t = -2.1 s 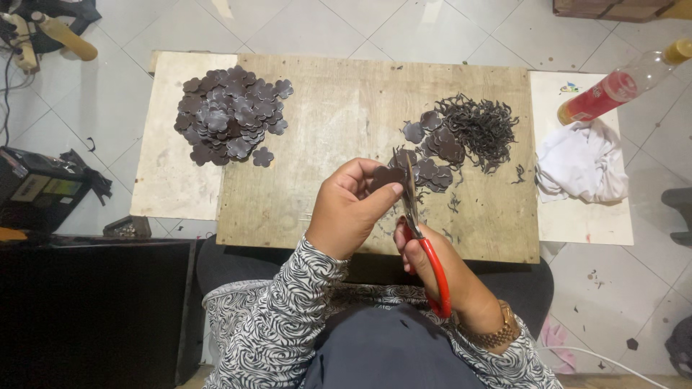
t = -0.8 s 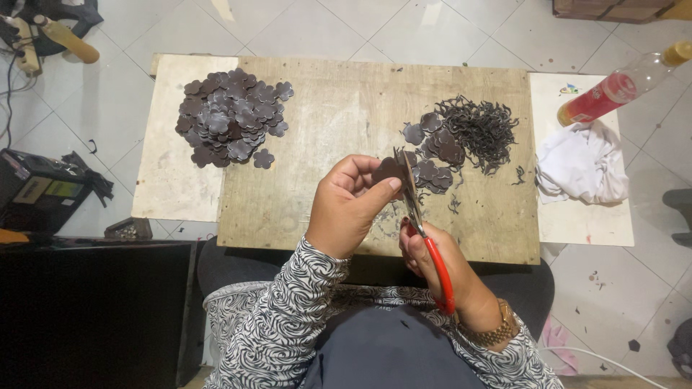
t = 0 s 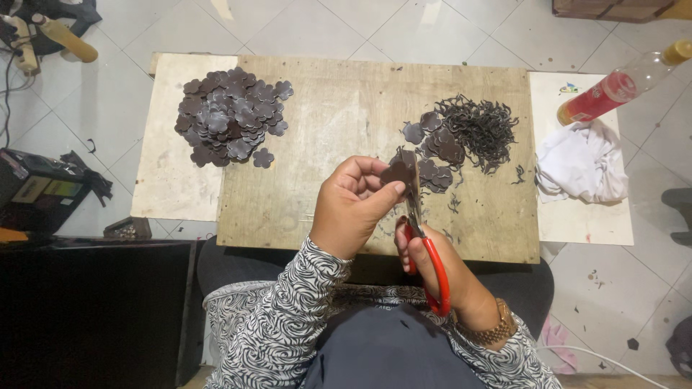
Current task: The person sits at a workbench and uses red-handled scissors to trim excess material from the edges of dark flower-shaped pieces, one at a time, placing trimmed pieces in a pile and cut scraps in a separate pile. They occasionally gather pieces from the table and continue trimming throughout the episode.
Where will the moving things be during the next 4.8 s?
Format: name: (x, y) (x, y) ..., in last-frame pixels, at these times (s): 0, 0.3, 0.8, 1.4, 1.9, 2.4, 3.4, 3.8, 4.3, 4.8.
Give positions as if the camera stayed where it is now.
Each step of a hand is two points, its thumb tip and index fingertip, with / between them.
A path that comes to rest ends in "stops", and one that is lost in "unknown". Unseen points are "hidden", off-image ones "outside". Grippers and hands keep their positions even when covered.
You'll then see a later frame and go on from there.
dark brown flower-shaped piece: (398, 176) (395, 176) (396, 170) (398, 174) (398, 172) (398, 173) (402, 177) (405, 181) (409, 192) (404, 194)
left hand: (397, 186)/(390, 171) (395, 184)/(388, 170) (391, 178)/(379, 157) (394, 185)/(377, 159) (391, 179)/(373, 156) (392, 182)/(373, 158) (397, 184)/(379, 160) (402, 190)/(392, 169) (406, 196)/(401, 190) (400, 189)/(398, 184)
right hand: (416, 239)/(405, 254) (416, 237)/(410, 255) (415, 234)/(409, 253) (417, 239)/(408, 253) (411, 237)/(406, 252) (413, 237)/(406, 252) (417, 242)/(403, 249) (420, 243)/(398, 242) (427, 242)/(396, 231) (423, 239)/(397, 245)

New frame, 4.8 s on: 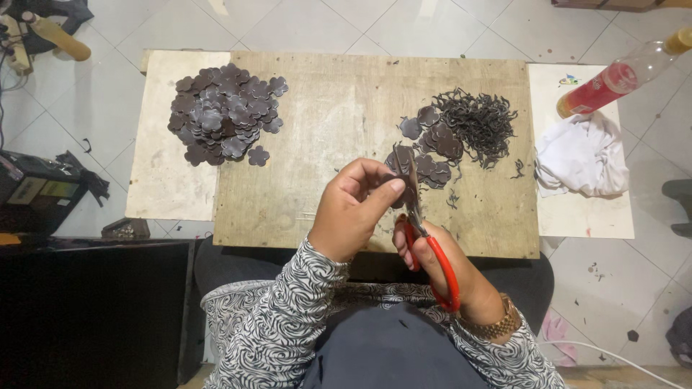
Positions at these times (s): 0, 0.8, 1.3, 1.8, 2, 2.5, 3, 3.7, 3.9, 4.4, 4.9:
red-handled scissors: (419, 228) (418, 227) (419, 225) (418, 224) (417, 223) (415, 221) (417, 218) (447, 190) (452, 171) (431, 199) (408, 224)
dark brown flower-shaped piece: (401, 191) (405, 193) (403, 190) (399, 187) (393, 187) (380, 177) (378, 168) (375, 174) (375, 173) (371, 175) (371, 177)
left hand: (397, 186)/(395, 181) (396, 188)/(396, 186) (395, 182)/(394, 182) (390, 179)/(390, 178) (387, 176)/(387, 177) (384, 175)/(383, 172) (382, 172)/(381, 172) (380, 182)/(383, 174) (377, 175)/(383, 171) (377, 181)/(379, 174) (373, 180)/(375, 179)
right hand: (421, 238)/(395, 243) (418, 236)/(400, 244) (417, 235)/(408, 249) (415, 231)/(410, 251) (412, 230)/(406, 249) (407, 228)/(407, 247) (410, 222)/(409, 248) (428, 190)/(443, 193) (422, 176)/(456, 168) (417, 200)/(406, 212) (393, 237)/(385, 234)

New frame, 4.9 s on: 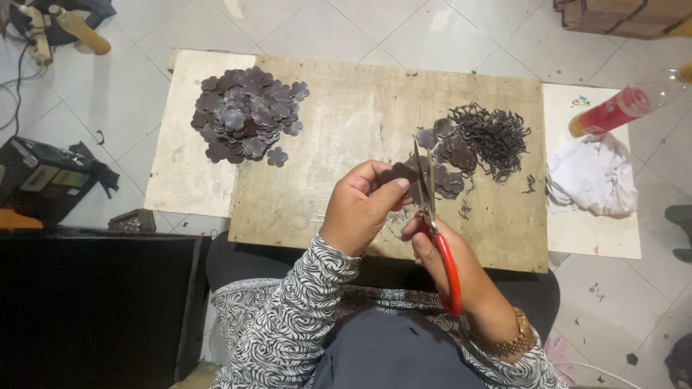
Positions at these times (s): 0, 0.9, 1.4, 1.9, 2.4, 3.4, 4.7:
left hand: (401, 182)/(403, 181) (409, 182)/(408, 191) (412, 181)/(413, 188) (407, 178)/(409, 184) (404, 177)/(404, 180) (407, 184)/(404, 167) (409, 192)/(395, 170)
right hand: (418, 238)/(407, 235) (426, 230)/(403, 238) (422, 228)/(407, 245) (424, 229)/(412, 250) (424, 230)/(421, 255) (421, 239)/(409, 241) (427, 239)/(420, 256)

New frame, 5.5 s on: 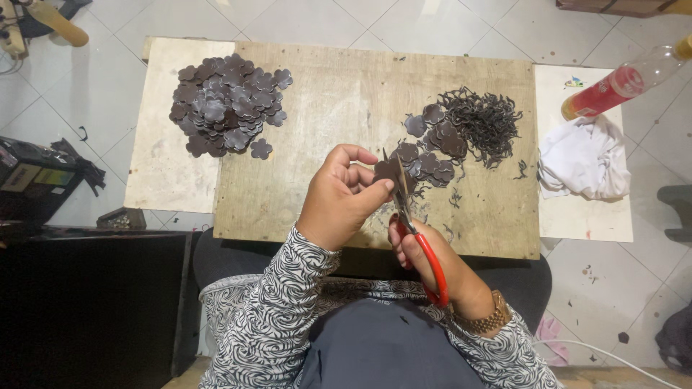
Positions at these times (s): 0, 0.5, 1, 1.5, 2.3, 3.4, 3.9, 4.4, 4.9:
red-handled scissors: (408, 224) (408, 222) (408, 225) (411, 226) (416, 225) (415, 224) (418, 223) (420, 221) (419, 215)
dark brown flower-shaped piece: (388, 174) (387, 174) (390, 178) (395, 183) (402, 190) (402, 192) (405, 190) (408, 190) (399, 184)
left hand: (387, 185)/(375, 164) (386, 183)/(373, 165) (391, 186)/(383, 183) (397, 192)/(396, 188) (400, 189)/(399, 187) (398, 192)/(399, 189) (402, 189)/(402, 188) (405, 188)/(401, 187) (395, 182)/(390, 178)
right hand: (405, 235)/(393, 245) (407, 232)/(400, 250) (408, 238)/(393, 247) (414, 242)/(391, 247) (420, 244)/(393, 249) (422, 240)/(391, 244) (422, 236)/(394, 239) (422, 229)/(399, 241) (416, 222)/(407, 240)

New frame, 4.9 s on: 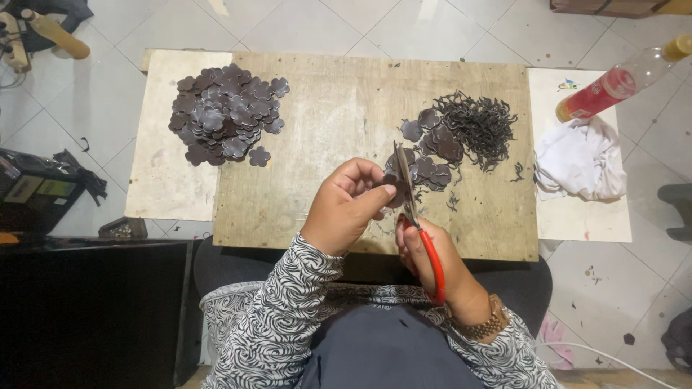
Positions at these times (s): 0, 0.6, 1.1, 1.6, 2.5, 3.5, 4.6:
red-handled scissors: (414, 221) (410, 226) (409, 226) (411, 226) (410, 224) (406, 226) (464, 203)
dark brown flower-shaped piece: (393, 191) (381, 183) (379, 187) (381, 189) (380, 185) (378, 178) (395, 183)
left hand: (388, 190)/(384, 186) (382, 183)/(387, 184) (383, 189)/(384, 193) (385, 190)/(387, 196) (383, 185)/(382, 187) (380, 185)/(377, 170) (385, 213)/(327, 163)
right hand: (411, 228)/(403, 247) (408, 240)/(389, 242) (405, 241)/(391, 245) (409, 243)/(395, 248) (405, 234)/(403, 252) (402, 237)/(388, 245) (468, 208)/(435, 216)

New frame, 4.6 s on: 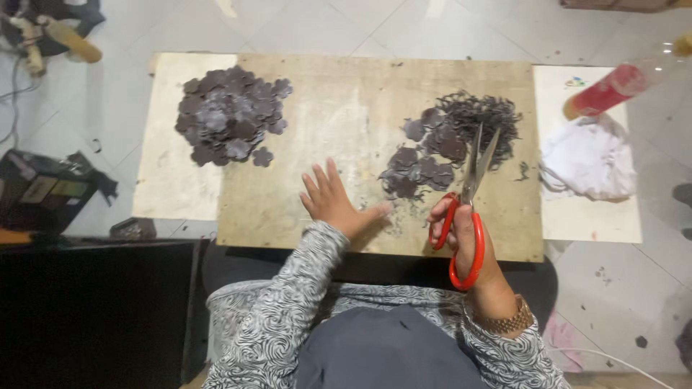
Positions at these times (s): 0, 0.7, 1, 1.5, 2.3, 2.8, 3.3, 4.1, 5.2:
red-handled scissors: (465, 203) (501, 206) (488, 207) (467, 209) (474, 137) (577, 127) (538, 178) (414, 222) (413, 224)
dark brown angular untrimmed piece: (403, 159) (415, 159) (410, 163) (401, 165) (382, 165) (437, 167) (433, 189) (387, 170) (389, 168)
left hand: (386, 213)/(326, 163) (419, 167)/(406, 148) (416, 172)/(403, 146) (400, 171)/(392, 145) (365, 183)/(368, 149) (414, 188)/(432, 166) (423, 203)/(421, 189) (377, 167)/(378, 172) (387, 173)/(384, 175)
right hand: (469, 207)/(436, 216) (509, 212)/(470, 218) (493, 213)/(456, 220) (470, 214)/(437, 222) (407, 169)/(428, 157) (468, 161)/(498, 154) (460, 200)/(482, 191) (400, 244)/(386, 237) (404, 235)/(391, 226)

